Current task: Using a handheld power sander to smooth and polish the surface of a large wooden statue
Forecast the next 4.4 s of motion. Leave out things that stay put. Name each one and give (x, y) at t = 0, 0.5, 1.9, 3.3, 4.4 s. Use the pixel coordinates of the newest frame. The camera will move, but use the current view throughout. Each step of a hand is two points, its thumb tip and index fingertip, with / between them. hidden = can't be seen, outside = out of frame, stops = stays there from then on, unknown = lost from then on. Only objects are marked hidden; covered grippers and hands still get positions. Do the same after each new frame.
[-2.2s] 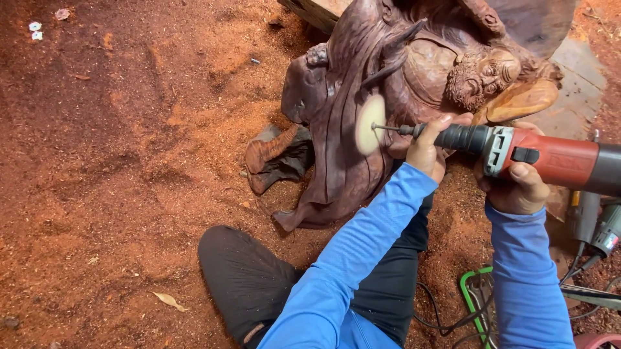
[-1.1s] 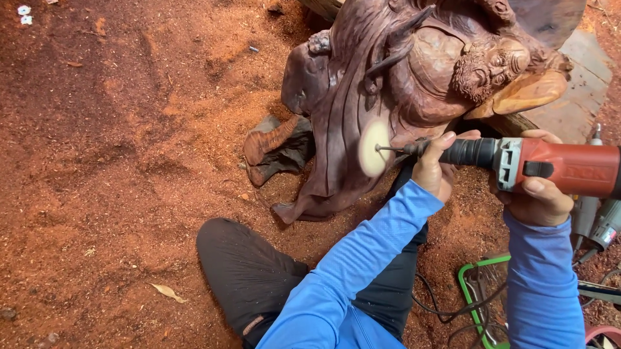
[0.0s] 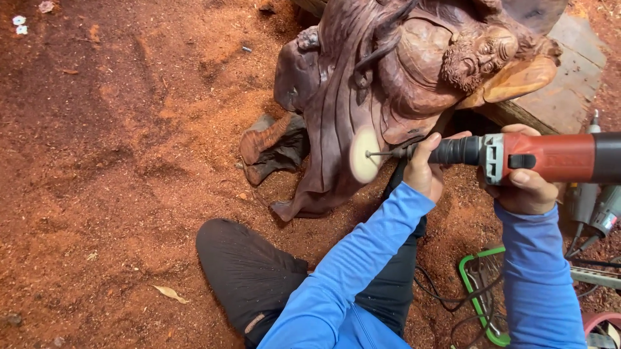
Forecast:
red and black power sander with round pad: (529, 158) (515, 175) (450, 119) (489, 199) (495, 234)
left hand: (434, 136)/(465, 134) (428, 142)/(450, 137) (371, 95)/(393, 87) (409, 164)/(433, 164) (428, 194)/(447, 198)
right hand: (521, 174)/(510, 127) (500, 190)/(499, 143) (439, 143)/(451, 89) (474, 216)/(475, 170) (487, 246)/(483, 205)

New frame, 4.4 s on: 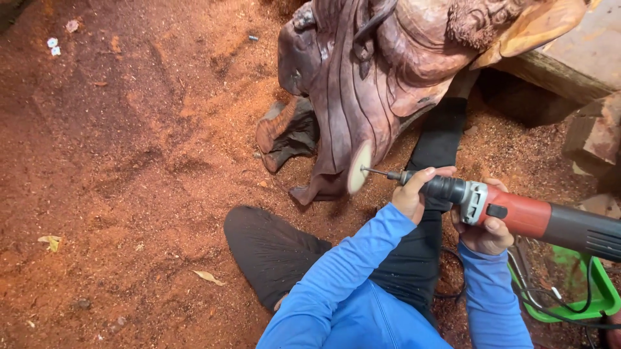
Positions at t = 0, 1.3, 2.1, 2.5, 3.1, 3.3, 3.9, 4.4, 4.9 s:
red and black power sander with round pad: (503, 208) (455, 112) (446, 122) (440, 134) (433, 146) (446, 139) (490, 145) (513, 141) (522, 141)
left hand: (429, 171)/(450, 173) (399, 43)/(416, 45) (388, 57)/(407, 46) (384, 74)/(406, 51) (376, 89)/(390, 92) (383, 87)/(397, 90) (427, 81)/(442, 68) (436, 86)/(445, 71) (452, 76)/(458, 62)
right hand: (491, 222)/(489, 178) (411, 136)/(461, 79) (410, 144)/(457, 95) (412, 156)/(450, 102) (408, 170)/(445, 117) (422, 165)/(453, 113) (459, 162)/(494, 111) (487, 159)/(510, 105) (492, 156)/(521, 105)

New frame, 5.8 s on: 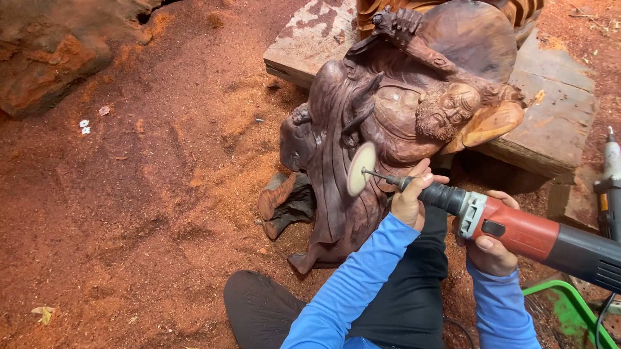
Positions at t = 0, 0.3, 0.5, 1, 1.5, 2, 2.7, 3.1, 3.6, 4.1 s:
red and black power sander with round pad: (501, 222) (505, 223) (507, 224) (501, 218) (494, 148) (505, 154) (500, 146) (493, 140) (501, 148) (507, 155)
left hand: (424, 177)/(427, 162) (428, 177)/(428, 161) (429, 178)/(429, 161) (425, 173)/(429, 162) (408, 143)/(423, 142) (414, 145)/(428, 141) (411, 144)/(427, 143) (409, 145)/(425, 144) (412, 145)/(430, 143) (418, 143)/(436, 143)
right hand: (483, 241)/(494, 192) (487, 240)/(498, 192) (489, 240)/(499, 193) (486, 231)/(493, 185) (490, 163)/(481, 151) (497, 168)/(490, 153) (496, 159)/(485, 154) (488, 152)/(482, 139) (499, 160)/(488, 153) (498, 166)/(486, 156)

